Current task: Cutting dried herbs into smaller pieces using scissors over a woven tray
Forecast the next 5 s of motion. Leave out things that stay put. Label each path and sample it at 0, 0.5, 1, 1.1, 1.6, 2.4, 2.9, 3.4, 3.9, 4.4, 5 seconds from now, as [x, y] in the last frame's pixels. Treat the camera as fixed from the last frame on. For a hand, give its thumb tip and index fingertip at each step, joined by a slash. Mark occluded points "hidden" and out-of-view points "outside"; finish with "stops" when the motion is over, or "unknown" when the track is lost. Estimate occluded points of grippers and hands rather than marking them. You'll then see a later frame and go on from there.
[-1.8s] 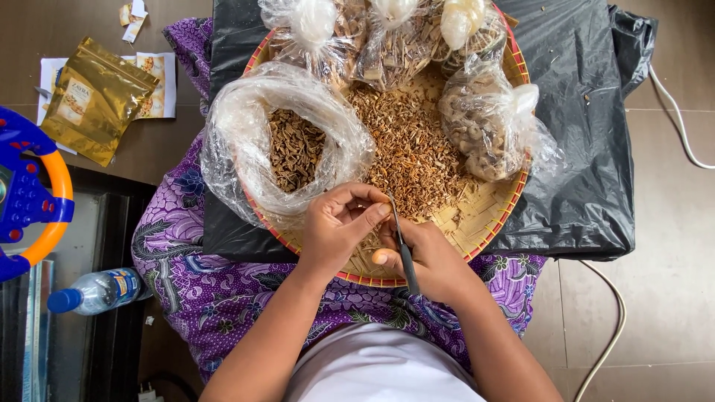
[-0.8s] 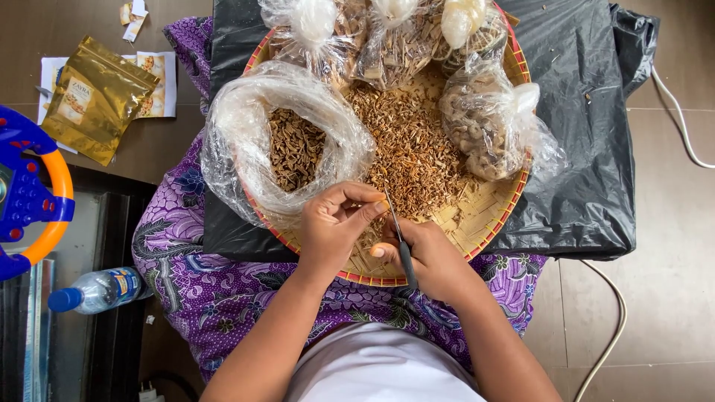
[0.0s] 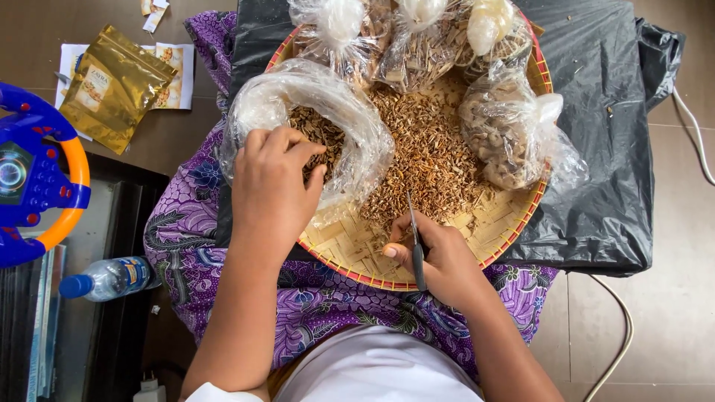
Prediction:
small dried herb piece: hidden hidden [329, 155] [325, 153] [321, 151] [407, 204] [410, 208] [408, 206] stops
left hand: [318, 169]/[318, 156] [317, 173]/[329, 161] [316, 158]/[323, 154] [316, 158]/[320, 151] [313, 159]/[325, 143] [398, 210]/[398, 204] [401, 214]/[402, 207] [402, 214]/[401, 208] stops
right hand: [387, 252]/[394, 244] [386, 255]/[391, 246] [387, 254]/[392, 247] [387, 253]/[391, 246] [384, 254]/[390, 244] [386, 263]/[393, 245] [394, 253]/[413, 257] [388, 259]/[407, 260] [386, 263]/[408, 263] [388, 266]/[406, 259] [389, 261]/[400, 256]

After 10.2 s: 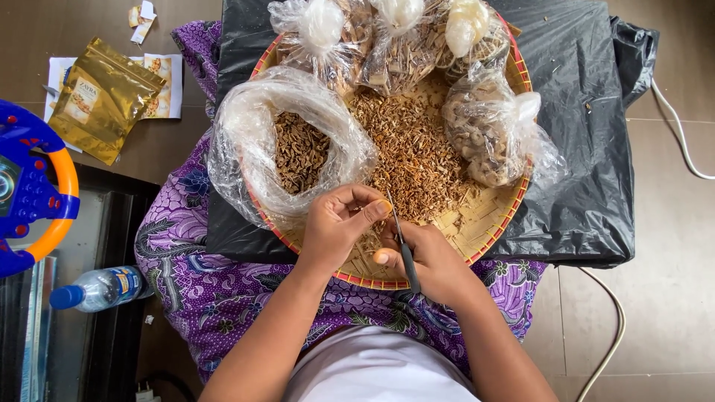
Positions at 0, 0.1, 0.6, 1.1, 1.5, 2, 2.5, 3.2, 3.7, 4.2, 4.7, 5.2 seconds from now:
flat dried herb slice: hidden hidden hidden hidden hidden hidden [312, 138] [399, 207] [397, 205] [296, 133] hidden hidden
left hand: [385, 207]/[384, 208] [385, 208]/[384, 209] [386, 206]/[384, 204] [288, 138]/[300, 136] [308, 132]/[309, 121] [297, 125]/[296, 126] [298, 147]/[300, 143] [387, 222]/[390, 212] [391, 218]/[392, 203] [283, 145]/[285, 122] [304, 161]/[302, 154] [380, 203]/[376, 204]
right hand: [374, 255]/[393, 260] [376, 258]/[395, 260] [379, 250]/[393, 258] [374, 253]/[379, 246] [375, 255]/[379, 245] [373, 258]/[377, 246] [371, 257]/[376, 248] [383, 256]/[387, 245] [387, 244]/[391, 248] [380, 253]/[380, 242] [378, 257]/[377, 244] [373, 269]/[378, 249]

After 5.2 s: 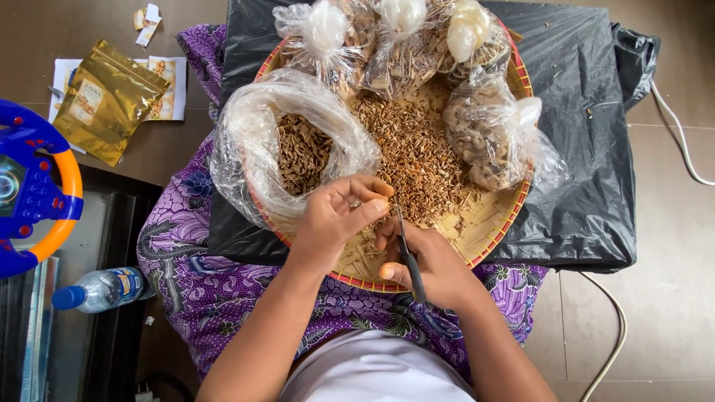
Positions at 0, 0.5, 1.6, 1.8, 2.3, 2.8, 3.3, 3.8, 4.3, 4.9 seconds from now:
left hand: [384, 207]/[380, 207] [396, 216]/[389, 213] [395, 208]/[389, 206] stops
right hand: [376, 273]/[381, 253] [384, 255]/[399, 258] [383, 255]/[400, 261] [382, 260]/[400, 260] [382, 258]/[397, 261] [388, 249]/[399, 262] [387, 248]/[399, 259] [379, 263]/[399, 259] stops

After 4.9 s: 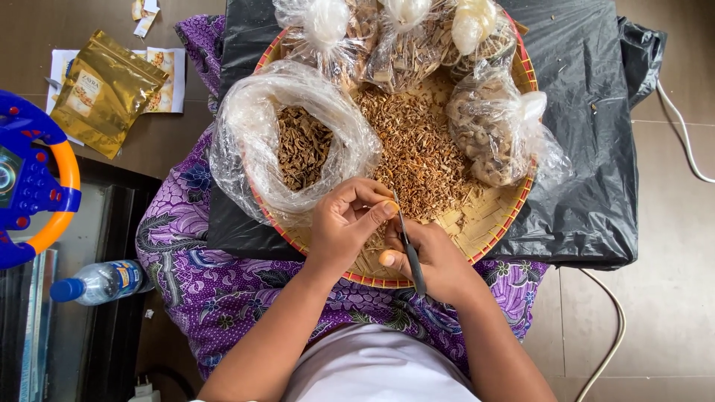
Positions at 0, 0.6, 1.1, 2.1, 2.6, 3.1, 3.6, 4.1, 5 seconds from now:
small dried herb piece: hidden hidden hidden hidden [323, 167] [381, 187] [395, 202] [399, 206] [402, 208]
left hand: [393, 204]/[386, 203] [394, 207]/[391, 208] [388, 202]/[388, 200] [305, 171]/[310, 164] [314, 170]/[310, 166] [375, 195]/[379, 188] [389, 207]/[394, 201] [393, 208]/[394, 204] [395, 210]/[397, 205]
right hand: [379, 257]/[401, 259] [381, 259]/[399, 258] [381, 248]/[396, 257] [376, 257]/[384, 253] [377, 257]/[383, 253] [379, 258]/[382, 249] [378, 259]/[386, 249] [381, 253]/[384, 247] [385, 251]/[396, 255]

